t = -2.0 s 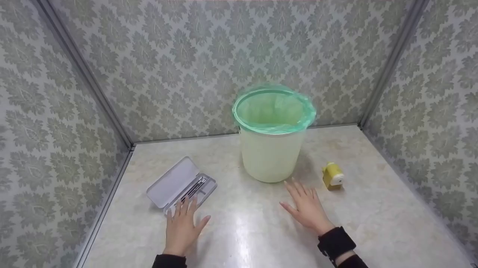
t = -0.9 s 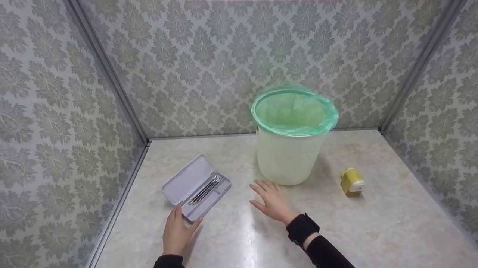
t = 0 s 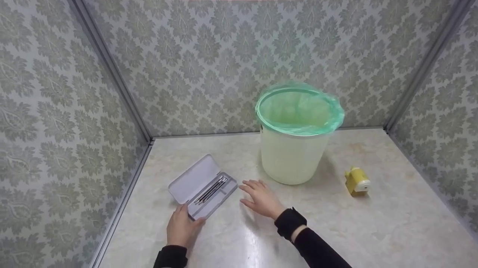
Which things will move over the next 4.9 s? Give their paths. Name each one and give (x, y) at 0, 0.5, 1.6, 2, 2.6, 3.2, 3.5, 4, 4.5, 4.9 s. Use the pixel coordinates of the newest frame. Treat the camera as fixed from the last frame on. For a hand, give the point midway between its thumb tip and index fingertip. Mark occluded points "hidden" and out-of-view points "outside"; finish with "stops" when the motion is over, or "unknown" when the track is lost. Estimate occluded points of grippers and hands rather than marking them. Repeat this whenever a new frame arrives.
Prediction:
lavender pencil case: (203, 188) (216, 194) (223, 204) stops
left hand: (192, 209) (204, 217) (208, 228) (207, 227) (208, 229) (209, 231) (209, 230) (208, 228) stops
right hand: (237, 191) (233, 196) (236, 206) (235, 206) (237, 205) (233, 204) (234, 205) (236, 205) (237, 204) (240, 200)

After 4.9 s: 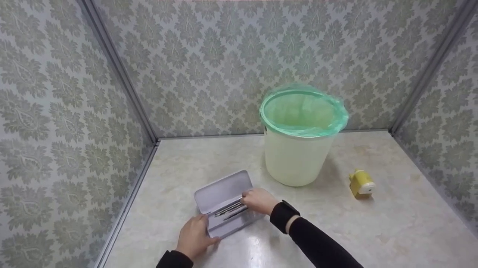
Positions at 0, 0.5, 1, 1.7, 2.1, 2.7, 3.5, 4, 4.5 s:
lavender pencil case: (226, 203) (222, 203) (209, 199) (198, 193) stops
red striped pencil: hidden (251, 202) (269, 196) (286, 201) (291, 202) (288, 202) (275, 207) stops
left hand: (211, 226) (203, 226) (194, 225) (189, 223) (189, 224) (218, 209) (262, 204) (263, 202) (262, 198)
right hand: (244, 201) (255, 200) (272, 198) (288, 203) (292, 204) (289, 205) (277, 211) (273, 212) (271, 212)

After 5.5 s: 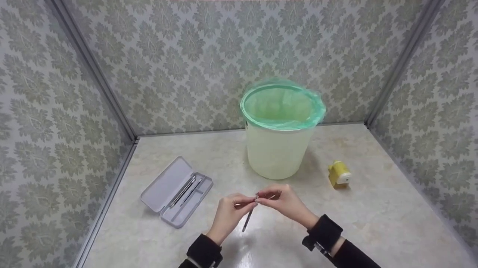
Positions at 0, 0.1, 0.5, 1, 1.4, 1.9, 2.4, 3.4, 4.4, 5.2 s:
red striped pencil: (249, 214) (249, 214) (248, 212) (254, 205) (256, 205) (256, 206) (256, 207) (247, 209) stops
yellow crank pencil sharpener: (339, 174) (339, 174) (339, 174) (339, 174) (339, 174) (339, 174) (339, 174) (339, 175) (333, 178) (303, 198)
left hand: (253, 200) (253, 201) (253, 201) (244, 207) (247, 210) (245, 211) (243, 209) (236, 211) stops
right hand: (252, 196) (252, 197) (252, 198) (258, 193) (262, 192) (264, 195) (269, 199) (334, 167) (327, 170) (299, 191)

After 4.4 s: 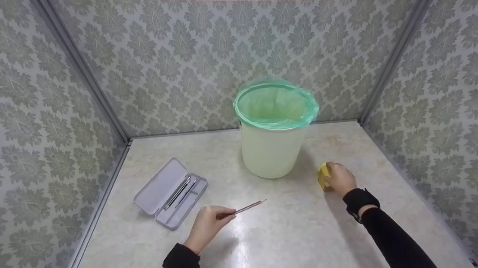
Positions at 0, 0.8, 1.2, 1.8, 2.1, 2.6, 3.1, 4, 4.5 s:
red striped pencil: (243, 209) (243, 212) (245, 212) (245, 212) (245, 212) (244, 212) (248, 215) (248, 221) (251, 221)
yellow crank pencil sharpener: (327, 176) (298, 197) (300, 199) (301, 201) (301, 202) (301, 203) (287, 211) (278, 219) (278, 219)
left hand: (232, 212) (232, 214) (233, 214) (234, 215) (234, 215) (233, 215) (235, 217) (237, 222) (241, 223)
right hand: (322, 168) (294, 190) (295, 192) (294, 193) (296, 195) (299, 194) (292, 209) (282, 217) (276, 218)

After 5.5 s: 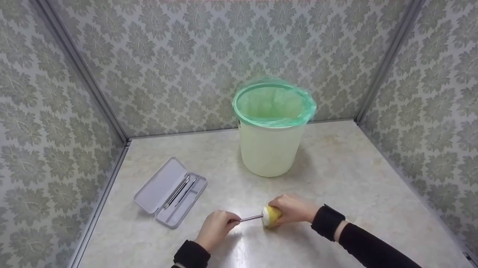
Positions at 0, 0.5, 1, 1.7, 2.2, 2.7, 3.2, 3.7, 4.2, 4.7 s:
left hand: (236, 221) (237, 220) (241, 220) (241, 219) (251, 214) (259, 212) stops

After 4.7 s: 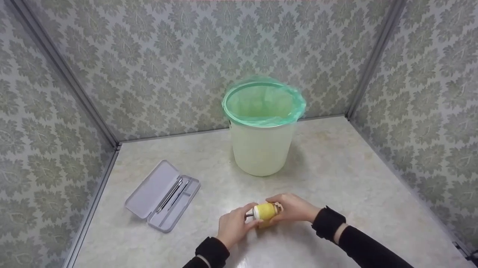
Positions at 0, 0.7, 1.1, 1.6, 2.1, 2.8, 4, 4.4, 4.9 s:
red striped pencil: (249, 215) (243, 214) (240, 212) stops
left hand: (255, 211) (249, 211) (246, 209) stops
right hand: (264, 210) (271, 213) (266, 212) (265, 214) (265, 216) (267, 221) (270, 221) stops

